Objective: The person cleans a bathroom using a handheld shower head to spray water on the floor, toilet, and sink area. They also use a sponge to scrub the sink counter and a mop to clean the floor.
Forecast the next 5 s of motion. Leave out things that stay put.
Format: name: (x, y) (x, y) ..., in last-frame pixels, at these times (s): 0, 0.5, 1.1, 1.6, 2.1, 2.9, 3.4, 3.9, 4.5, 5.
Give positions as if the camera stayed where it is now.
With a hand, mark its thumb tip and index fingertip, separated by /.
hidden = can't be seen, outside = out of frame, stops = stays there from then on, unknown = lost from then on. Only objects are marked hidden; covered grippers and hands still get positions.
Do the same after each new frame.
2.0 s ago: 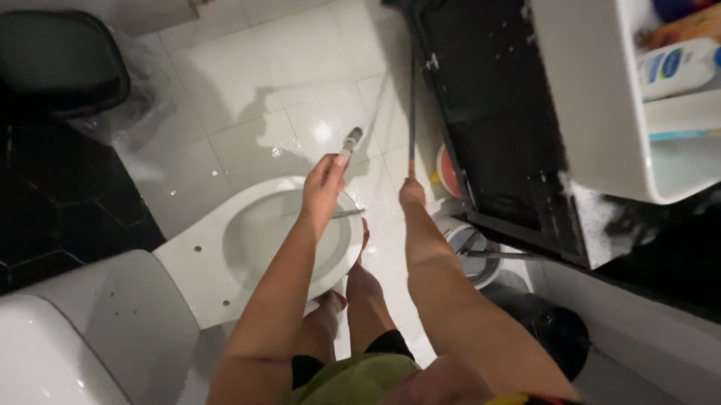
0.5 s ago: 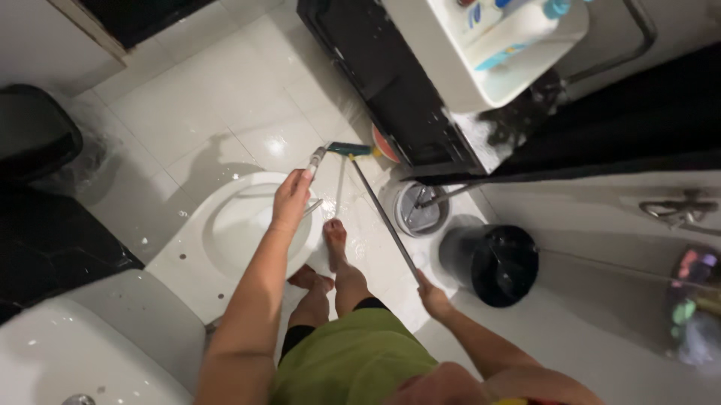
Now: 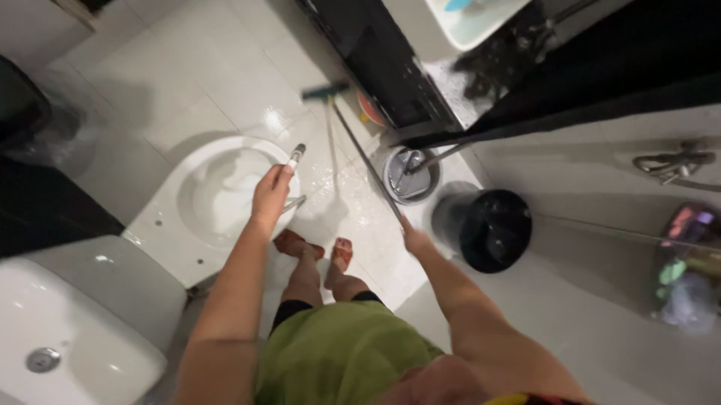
chrome handheld sprayer: (294, 159) (313, 198) (319, 226) (299, 229) (314, 229) (249, 103) (219, 102) (222, 102) (209, 108) (196, 114)
long-handled green floor brush: (363, 158) (369, 155) (396, 223) (361, 204) (370, 235) (297, 70) (328, 137) outside (262, 66) (295, 124)
left hand: (289, 168)/(294, 177) (309, 209)/(311, 216) (319, 234)/(317, 240) (296, 238)/(300, 243) (319, 235)/(315, 236) (248, 119)/(259, 125) (218, 114)/(229, 119) (222, 117)/(232, 121) (210, 122)/(221, 125) (200, 129)/(211, 131)
right hand: (400, 230)/(399, 210) (418, 220)/(412, 200) (460, 274)/(452, 258) (415, 254)/(405, 237) (445, 263)/(433, 254) (350, 129)/(345, 116) (383, 195)/(382, 181) (279, 54)/(288, 52) (335, 126)/(327, 110) (362, 178)/(362, 171)

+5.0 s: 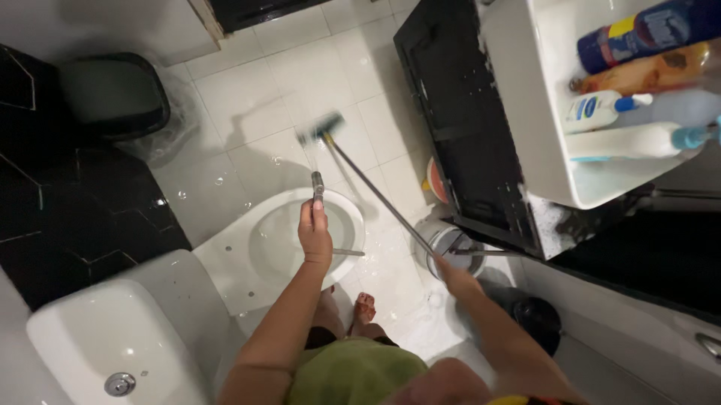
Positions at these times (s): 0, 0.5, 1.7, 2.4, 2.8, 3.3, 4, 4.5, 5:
chrome handheld sprayer: (318, 188) (304, 188) (344, 178) (338, 189) (352, 189) (362, 182) (388, 247) (388, 284) (412, 290)
long-handled green floor brush: (380, 196) (320, 116) (384, 81) (339, 80) (420, 213) (402, 94) (435, 287) (433, 249) (467, 317)
left hand: (318, 204)/(324, 204) (307, 202)/(312, 201) (341, 194)/(343, 195) (334, 203)/(334, 205) (347, 204)/(348, 207) (360, 195)/(361, 199) (384, 255)/(383, 259) (386, 296)/(382, 298) (410, 299)/(406, 304)
right hand: (431, 267)/(429, 258) (377, 180)/(367, 166) (399, 149)/(399, 137) (376, 136)/(377, 134) (466, 298)/(462, 279) (406, 160)/(408, 145) (453, 372)/(455, 351) (443, 292)/(440, 274) (493, 376)/(489, 356)

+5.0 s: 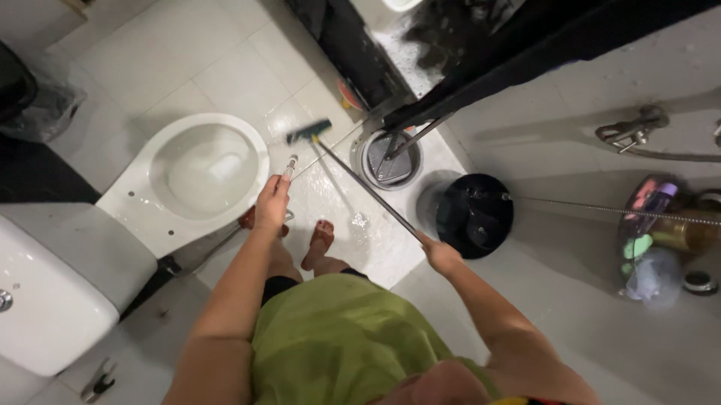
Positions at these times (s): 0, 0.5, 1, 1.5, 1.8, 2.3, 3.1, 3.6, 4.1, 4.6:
chrome handheld sprayer: (288, 169) (325, 168) (301, 172) (322, 166) (333, 157) (368, 145) (357, 28) outside outside outside
long-handled green floor brush: (367, 189) (379, 213) (434, 262) (464, 220) (489, 184) (510, 131) (551, 109) (551, 109) hidden hidden
left hand: (287, 177)/(291, 186) (319, 176)/(315, 178) (303, 186)/(292, 181) (322, 181)/(314, 176) (335, 172)/(325, 169) (374, 158)/(361, 157) (350, 37)/(353, 57) outside outside outside
right hand: (422, 246)/(416, 230) (418, 277)/(415, 267) (481, 311)/(476, 297) (512, 251)/(506, 244) (539, 199)/(531, 194) (562, 115)/(561, 117) (434, 94)/(425, 80) outside outside outside

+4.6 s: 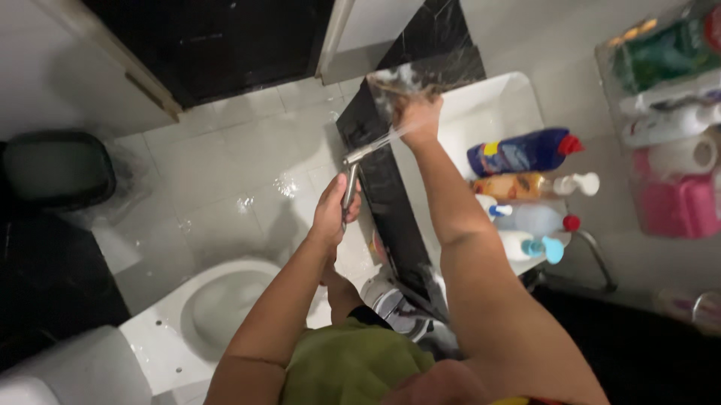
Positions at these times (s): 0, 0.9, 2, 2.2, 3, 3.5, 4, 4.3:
chrome handheld sprayer: (351, 178) (348, 145) (384, 139) (385, 137) (359, 145) (369, 149) (386, 193) (384, 200)
left hand: (339, 176)/(356, 189) (338, 138)/(354, 152) (379, 138)/(386, 151) (381, 137)/(388, 150) (355, 147)/(358, 155) (362, 153)/(357, 162) (372, 190)/(393, 200) (367, 199)/(388, 215)
right hand: (398, 114)/(398, 110) (444, 102)/(446, 100) (445, 97)/(446, 97) (446, 91)/(447, 92) (425, 144)/(434, 121) (423, 206)/(431, 187) (421, 199)/(431, 188) (421, 199)/(432, 189)

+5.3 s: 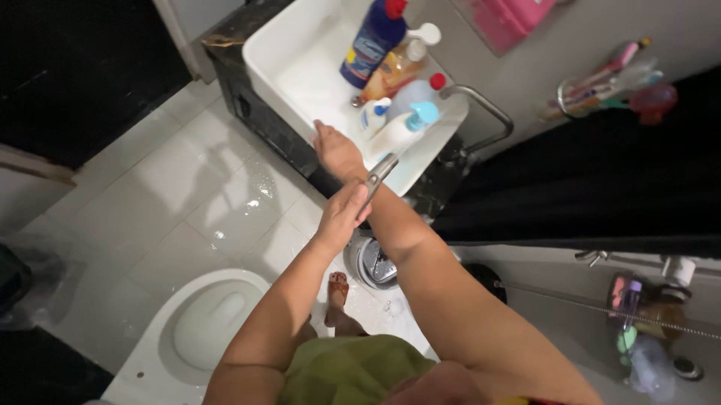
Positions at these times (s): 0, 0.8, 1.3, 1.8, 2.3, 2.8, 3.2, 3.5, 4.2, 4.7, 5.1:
chrome handheld sprayer: (376, 179) (441, 207) (459, 201) (463, 216) (446, 228) (432, 235) (404, 249) (376, 254) (364, 259) (397, 272) (399, 264)
left hand: (360, 186)/(366, 205) (436, 217)/(417, 214) (458, 213)/(436, 211) (460, 225)/(445, 221) (441, 238)/(428, 233) (428, 238)/(415, 234) (401, 257)/(384, 252) (372, 260)/(359, 259) (360, 266)/(347, 264) (393, 278)/(381, 276) (391, 271)/(380, 266)
right hand: (315, 142)/(318, 123) (423, 133)/(426, 118) (418, 130)/(414, 125) (419, 142)/(434, 122) (427, 151)/(427, 142) (447, 181)/(451, 170) (398, 220)/(411, 200) (392, 240)/(396, 222) (382, 247)/(385, 229) (397, 251)/(403, 235) (393, 235)/(398, 216)

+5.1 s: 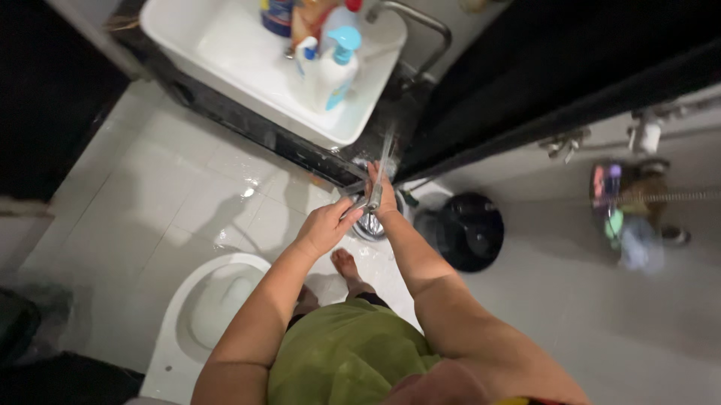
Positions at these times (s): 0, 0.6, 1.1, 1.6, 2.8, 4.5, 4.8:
chrome handheld sprayer: (367, 204) (397, 176) (352, 201) (330, 235) outside outside outside
left hand: (360, 212)/(350, 210) (393, 184)/(387, 181) (351, 206)/(355, 219) (331, 246)/(336, 253) outside outside outside
right hand: (369, 183)/(369, 163) (377, 179)/(373, 166) (390, 189)/(380, 177) (339, 193)/(329, 184) outside outside outside

